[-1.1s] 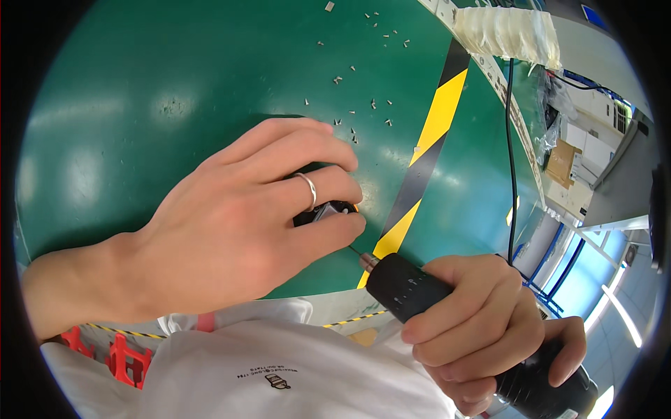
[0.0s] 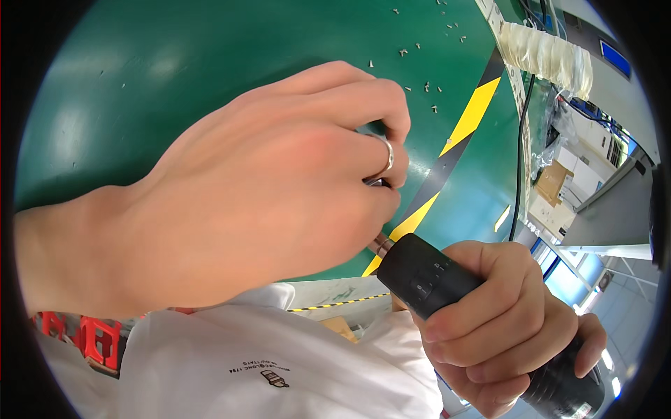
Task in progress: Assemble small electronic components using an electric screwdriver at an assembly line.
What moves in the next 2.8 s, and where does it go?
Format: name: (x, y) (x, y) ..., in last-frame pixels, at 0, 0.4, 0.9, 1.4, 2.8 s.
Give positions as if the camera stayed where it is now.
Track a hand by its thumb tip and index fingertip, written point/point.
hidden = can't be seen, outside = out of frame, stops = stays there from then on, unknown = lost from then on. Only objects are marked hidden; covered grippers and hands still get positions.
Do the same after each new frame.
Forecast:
black electric screwdriver: (491, 327) (483, 341) (509, 337) (546, 319) (548, 337)
round black electronic component with white tag: (373, 181) (370, 185) (367, 190) (363, 196) (349, 60)
left hand: (340, 219)/(372, 196) (330, 212)/(354, 200) (341, 206)/(339, 207) (346, 230)/(395, 168) (324, 9)/outside

